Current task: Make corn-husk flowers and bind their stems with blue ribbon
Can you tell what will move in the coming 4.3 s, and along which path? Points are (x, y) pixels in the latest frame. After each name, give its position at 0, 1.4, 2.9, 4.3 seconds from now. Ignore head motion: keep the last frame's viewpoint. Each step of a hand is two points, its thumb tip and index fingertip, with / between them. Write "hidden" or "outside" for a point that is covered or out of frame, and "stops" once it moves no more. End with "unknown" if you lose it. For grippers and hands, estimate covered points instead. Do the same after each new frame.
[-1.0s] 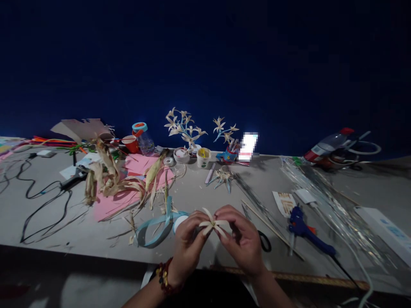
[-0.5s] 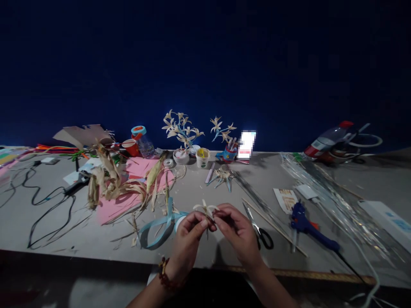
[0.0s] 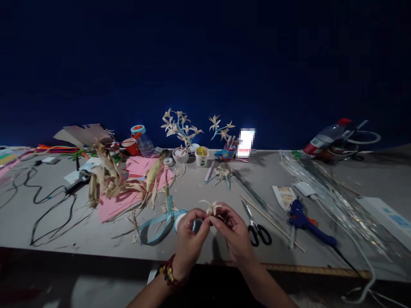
corn-husk flower: (211, 210) (206, 221) hidden hidden
right hand: (212, 217)/(215, 215) (211, 223)/(205, 206) (200, 220)/(197, 225) (211, 228)/(214, 233)

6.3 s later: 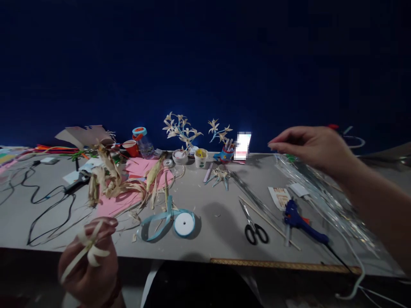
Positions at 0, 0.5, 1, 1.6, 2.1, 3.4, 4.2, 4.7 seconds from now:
corn-husk flower: hidden (60, 286) (136, 237) (179, 209) (204, 204) (175, 197) (195, 201) (196, 200)
right hand: (271, 145)/(271, 146) (173, 163)/(170, 166) (170, 176)/(166, 173) (210, 201)/(208, 202) (234, 208)/(224, 206) (252, 226)/(247, 225) (303, 227)/(298, 216) (308, 224)/(302, 214)

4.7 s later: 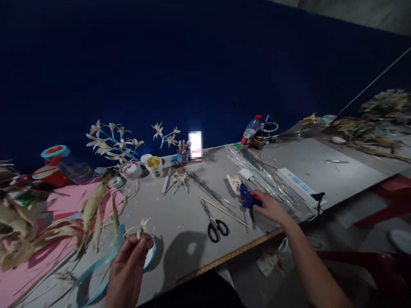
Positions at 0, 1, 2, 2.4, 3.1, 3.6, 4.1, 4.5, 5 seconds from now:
corn-husk flower: (142, 228) (150, 224) (154, 216) (155, 216) (155, 216) stops
blue hot glue gun: (250, 200) (266, 185) (200, 233) (197, 233) (198, 235) (199, 235) (200, 238) stops
left hand: (143, 241)/(141, 242) (149, 236)/(149, 237) (155, 230)/(157, 235) (155, 230)/(157, 235) (155, 230)/(157, 236) stops
right hand: (254, 205)/(249, 196) (263, 192)/(256, 190) (189, 242)/(189, 239) (185, 241)/(190, 245) (186, 243)/(189, 246) (188, 244)/(191, 247) (189, 248)/(192, 248) (191, 249)/(193, 251) (189, 248)/(191, 246)

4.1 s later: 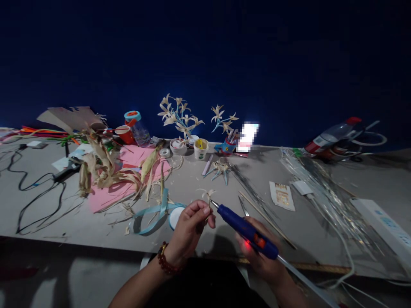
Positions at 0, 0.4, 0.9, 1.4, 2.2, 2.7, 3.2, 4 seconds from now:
corn-husk flower: (209, 195) (208, 195) (208, 196) (207, 195) (207, 195) (205, 195) (194, 193) (190, 183)
blue hot glue gun: (249, 232) (249, 235) (247, 232) (247, 235) (249, 235) (252, 230) (295, 221) (275, 223)
left hand: (209, 207)/(209, 213) (210, 208)/(209, 213) (209, 208)/(209, 213) (208, 208)/(208, 213) (208, 207)/(208, 214) (208, 207)/(207, 215) (195, 202)/(193, 208) (190, 191)/(189, 196)
right hand: (240, 236)/(239, 237) (241, 238)/(241, 240) (240, 236)/(240, 235) (239, 238)/(239, 239) (241, 238)/(240, 238) (245, 232)/(245, 231) (285, 223)/(287, 221) (262, 226)/(264, 214)

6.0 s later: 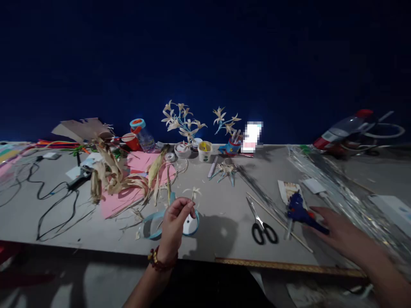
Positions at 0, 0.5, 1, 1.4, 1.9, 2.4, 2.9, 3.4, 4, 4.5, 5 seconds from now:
corn-husk flower: (195, 193) (152, 199) (151, 199) (156, 200) (193, 193) (212, 195) (218, 199) stops
spool of light blue ribbon: (189, 223) (189, 223) (177, 219) (185, 219) (199, 220) (183, 215) (188, 218) stops
left hand: (191, 202)/(193, 206) (156, 207)/(155, 209) (151, 210)/(151, 213) (156, 213)/(156, 216) (195, 203)/(194, 207) (211, 206)/(209, 208) (215, 208)/(214, 211) (218, 208)/(218, 212) (219, 210)/(218, 215) stops
right hand: (308, 221)/(309, 212) (204, 221)/(200, 218) (164, 212)/(173, 210) (198, 206)/(200, 208) (223, 216)/(221, 221) (222, 227)/(224, 225) (228, 220)/(229, 204) (231, 218)/(230, 209) (225, 211)/(228, 213) (223, 208)/(228, 211) (220, 206)/(226, 210)

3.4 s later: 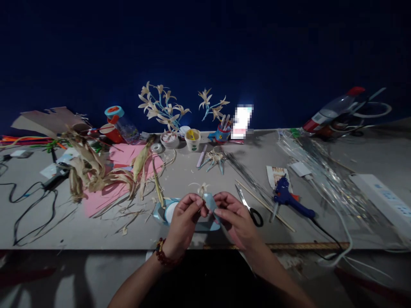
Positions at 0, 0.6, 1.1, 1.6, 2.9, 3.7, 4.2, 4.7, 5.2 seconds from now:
corn-husk flower: (204, 190) (203, 193) (204, 194) (203, 193) (208, 196) (206, 197) (199, 195) (202, 199) (200, 200)
left hand: (202, 200)/(201, 204) (202, 203)/(202, 208) (202, 204)/(202, 208) (202, 204)/(201, 208) (202, 210)/(202, 211) (200, 209)/(202, 210) (198, 209)/(195, 215) (199, 213)/(197, 217) (186, 207)/(189, 205)
right hand: (214, 210)/(214, 200) (208, 204)/(212, 205) (206, 200)/(212, 202) (203, 198)/(210, 201) (207, 201)/(209, 206) (207, 204)/(209, 205) (206, 202)/(203, 192) (199, 211)/(197, 205) (198, 209)/(201, 206)

